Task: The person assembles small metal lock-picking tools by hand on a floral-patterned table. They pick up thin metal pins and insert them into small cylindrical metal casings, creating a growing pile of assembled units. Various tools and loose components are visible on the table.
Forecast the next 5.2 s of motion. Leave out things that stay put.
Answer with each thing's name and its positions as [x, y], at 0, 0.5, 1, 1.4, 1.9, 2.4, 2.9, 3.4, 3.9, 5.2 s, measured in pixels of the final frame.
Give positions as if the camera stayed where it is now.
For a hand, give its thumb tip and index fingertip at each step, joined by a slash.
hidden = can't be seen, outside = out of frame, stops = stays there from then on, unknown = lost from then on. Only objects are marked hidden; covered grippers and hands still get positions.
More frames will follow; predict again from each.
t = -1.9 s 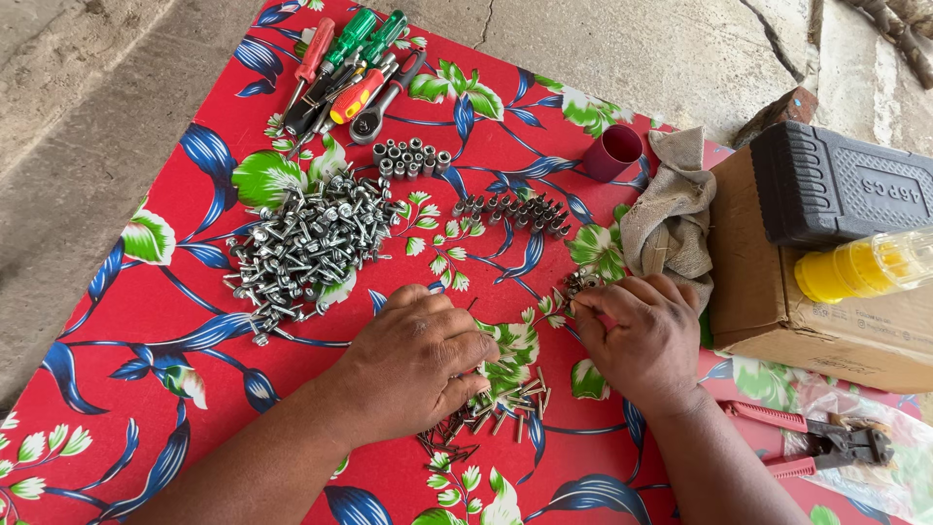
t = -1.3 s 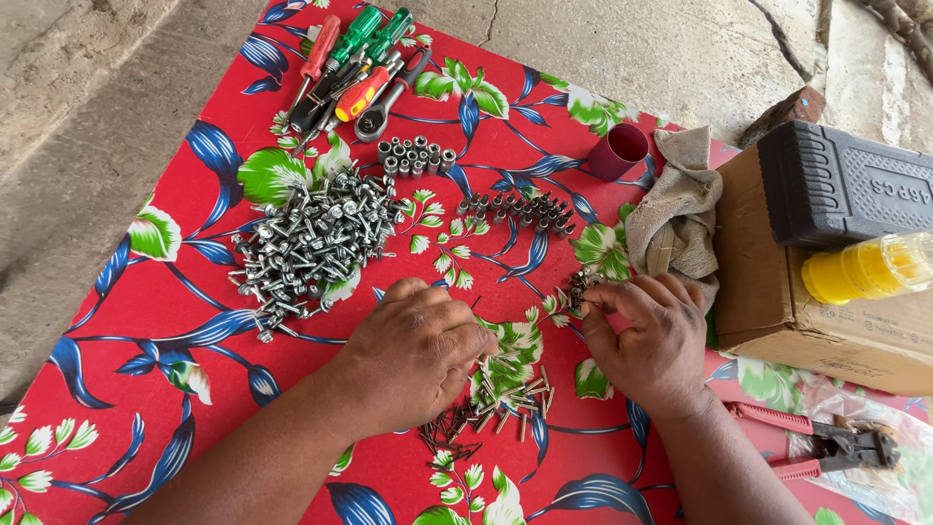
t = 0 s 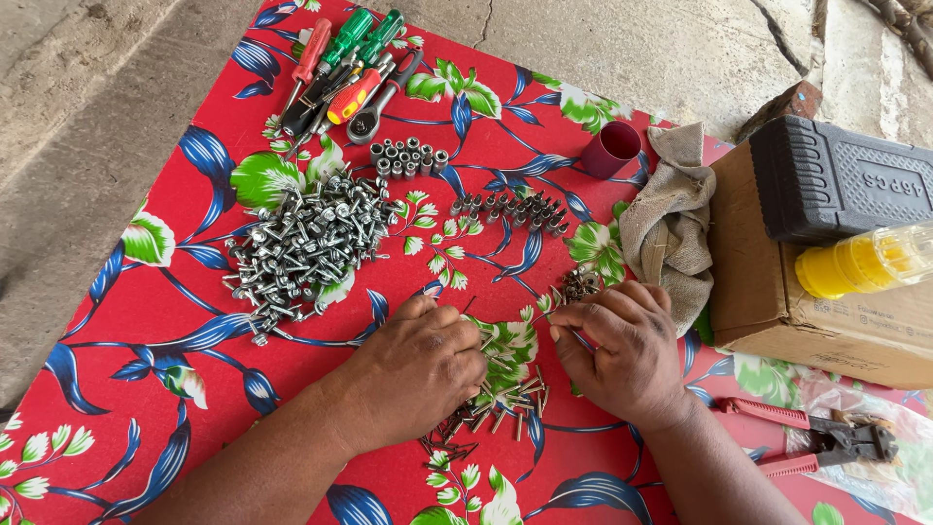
small metal pin with casing: hidden hidden hidden [501, 392] [617, 284] [580, 299] [572, 302] hidden hidden hidden
left hand: [475, 388]/[467, 374] [464, 388]/[460, 399] [467, 398]/[470, 387] [493, 403]/[491, 388] [490, 375]/[483, 355] [487, 378]/[481, 361] [486, 379]/[482, 360] [478, 363]/[476, 354] [473, 388]/[477, 379] [476, 382]/[474, 379]
right hand: [555, 330]/[561, 321] [552, 331]/[557, 322] [549, 344]/[553, 336] [502, 407]/[515, 383] [625, 282]/[630, 283] [585, 311]/[599, 309] [573, 312]/[593, 314] [580, 307]/[599, 307] [571, 312]/[592, 311] [547, 339]/[566, 335]

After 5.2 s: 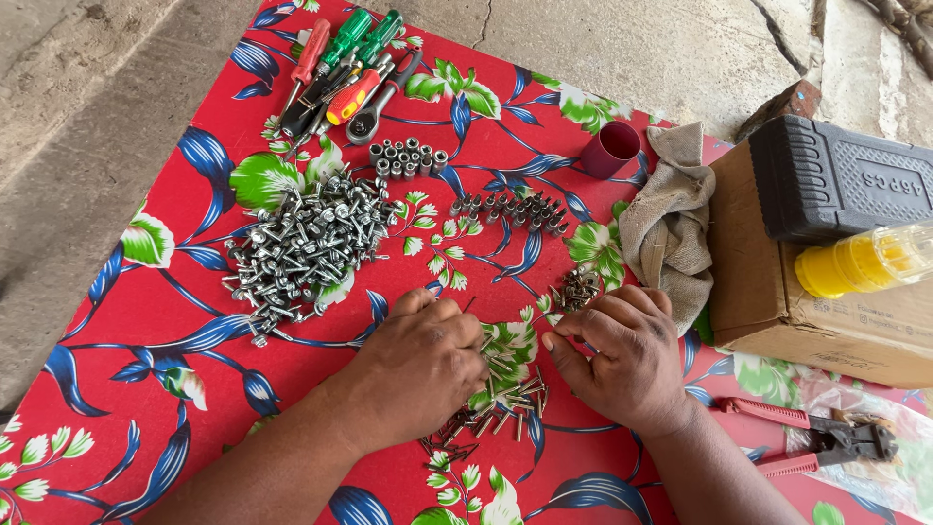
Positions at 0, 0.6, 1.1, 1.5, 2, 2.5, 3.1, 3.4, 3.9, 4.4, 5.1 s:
small metal pin with casing: hidden hidden [518, 392] [571, 333] [577, 297] [573, 295] hidden hidden hidden hidden hidden
small metal pin with casing: hidden hidden hidden hidden hidden hidden hidden hidden hidden [503, 378] [595, 287]
left hand: [475, 381]/[473, 379] [485, 396]/[478, 384] [508, 403]/[508, 385] [509, 402]/[532, 359] [489, 377]/[493, 350] [480, 366]/[492, 342] [471, 420]/[471, 414] [469, 417]/[472, 410] [467, 418]/[465, 403] [506, 394]/[500, 368] [487, 366]/[506, 322]
right hand: [547, 338]/[566, 335] [537, 363]/[553, 357] [504, 408]/[525, 391] [579, 326]/[584, 316] [589, 303]/[591, 295] [586, 295]/[585, 288] [565, 315]/[569, 303] [562, 319]/[566, 305] [556, 322]/[559, 309] [509, 392]/[517, 371] [601, 294]/[610, 285]

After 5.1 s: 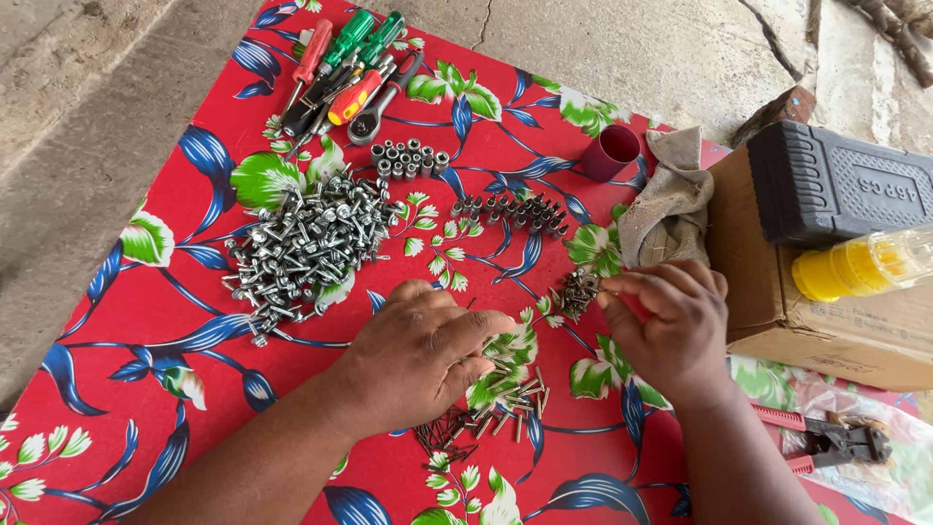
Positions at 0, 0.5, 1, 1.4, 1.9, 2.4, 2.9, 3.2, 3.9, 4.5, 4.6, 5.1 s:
small metal pin with casing: [595, 289] [573, 299] hidden hidden hidden hidden hidden hidden hidden hidden hidden hidden
left hand: [488, 367]/[507, 322] [484, 369]/[507, 324] [461, 347]/[494, 328] [461, 444]/[462, 420] [458, 434]/[454, 420] [469, 431]/[461, 410] [465, 415]/[458, 400] [469, 416]/[471, 391] [486, 395]/[476, 393] [485, 395]/[475, 391] [486, 396]/[473, 396] [496, 395]/[483, 391]
right hand: [600, 296]/[609, 287] [580, 311]/[580, 297] [584, 308]/[586, 297] [567, 315]/[571, 303] [563, 321]/[566, 307] [557, 323]/[561, 310] [557, 323]/[558, 310] [556, 324]/[557, 313] [553, 327]/[554, 318] [537, 360]/[537, 347] [536, 363]/[536, 347] [523, 385]/[527, 363]

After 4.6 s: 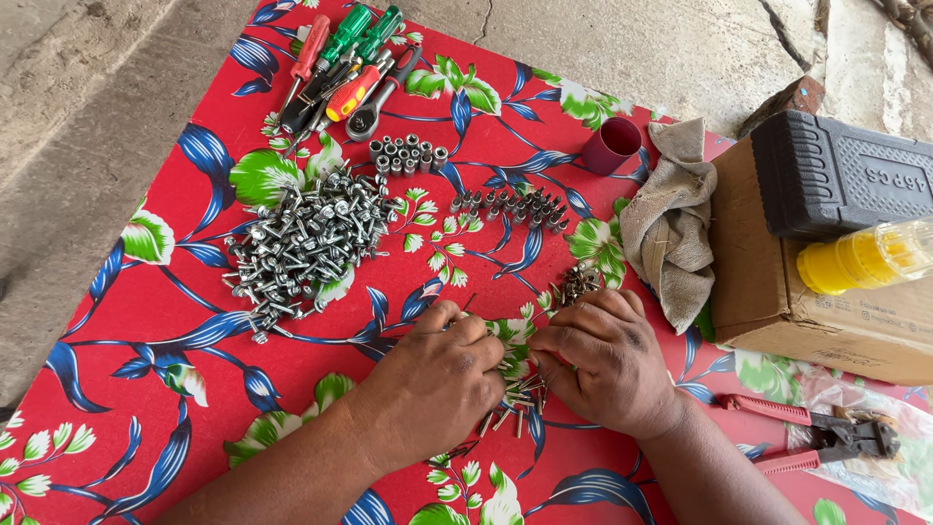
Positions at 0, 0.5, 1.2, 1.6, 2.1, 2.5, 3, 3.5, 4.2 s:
small metal pin with casing: hidden hidden [523, 383] [596, 286] [571, 295] hidden hidden hidden hidden
left hand: [487, 394]/[474, 395] [497, 393]/[484, 389] [516, 381]/[514, 370] [472, 333]/[470, 319] [466, 341]/[464, 321] [447, 328]/[461, 318] [461, 403]/[465, 382] [475, 401]/[463, 402] [488, 380]/[493, 352]
right hand: [538, 361]/[537, 345] [524, 383]/[528, 361] [526, 390]/[538, 371] [606, 290]/[615, 279] [581, 303]/[584, 290] [586, 304]/[592, 288] [570, 312]/[577, 299] [558, 327]/[563, 314] [569, 326]/[578, 324]

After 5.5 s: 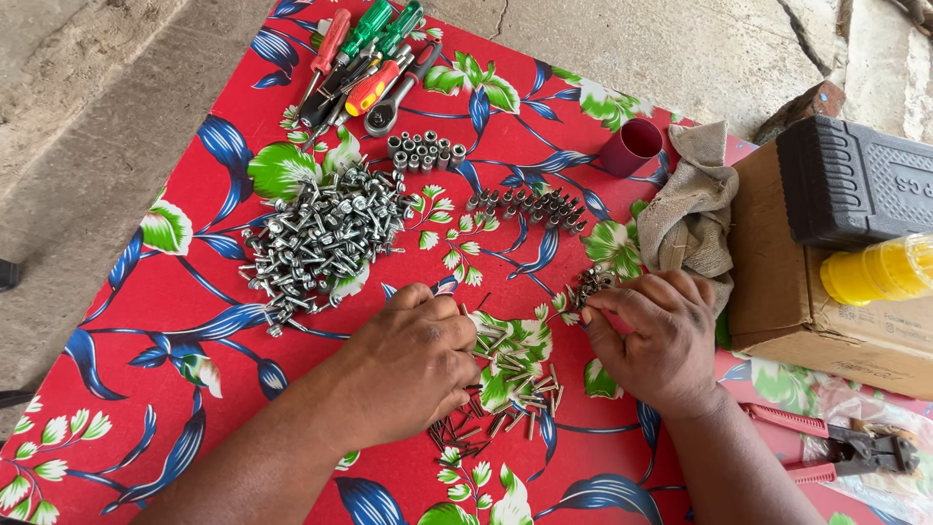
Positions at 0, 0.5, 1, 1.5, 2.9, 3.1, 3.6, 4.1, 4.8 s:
small metal pin with casing: hidden hidden [525, 378] [599, 290] hidden hidden hidden hidden hidden
left hand: [465, 408]/[461, 384] [467, 392]/[463, 384] [505, 396]/[509, 368] [488, 363]/[491, 341] [477, 400]/[474, 394] [475, 430]/[467, 425] [492, 441]/[501, 428] [512, 414]/[495, 410] [522, 412]/[519, 398]
right hand: [586, 314]/[597, 303] [544, 362]/[556, 349] [546, 375]/[545, 374] [607, 294]/[615, 286] [611, 295]/[613, 282] [606, 297]/[609, 284] [604, 302]/[604, 287] [599, 304]/[601, 288] [568, 346]/[577, 330]

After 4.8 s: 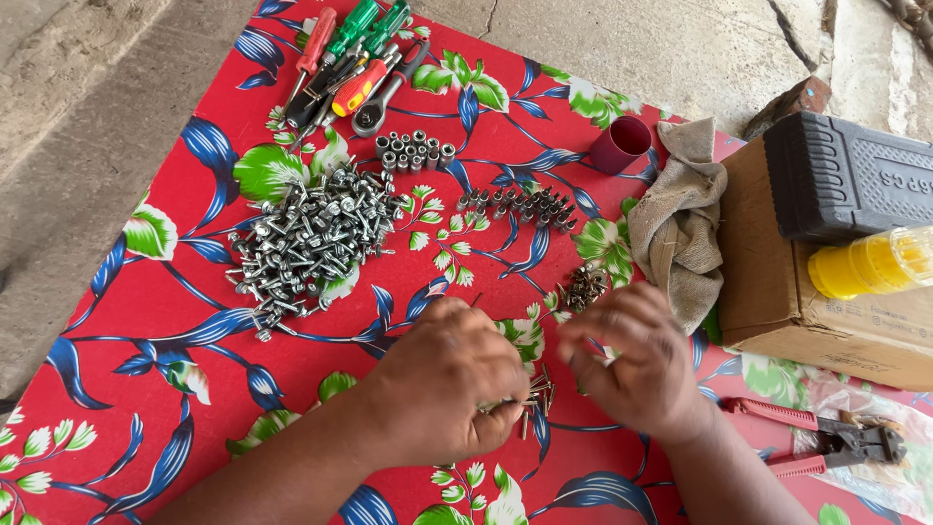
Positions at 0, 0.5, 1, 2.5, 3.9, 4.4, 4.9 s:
small metal pin with casing: [528, 403] [530, 380] [603, 284] hidden hidden hidden hidden
small metal pin with casing: hidden hidden hidden hidden [482, 346] [522, 373] [598, 292]
left hand: [515, 414]/[512, 399] [524, 390]/[510, 382] [491, 346]/[487, 331] [445, 321]/[445, 314] [479, 350]/[472, 342] [528, 385]/[506, 366] [469, 374]/[449, 353]
right hand: [560, 346]/[569, 330] [517, 396]/[542, 382] [612, 287]/[620, 280] [567, 320]/[574, 306] [541, 352]/[553, 340] [522, 382]/[534, 371] [601, 296]/[616, 289]

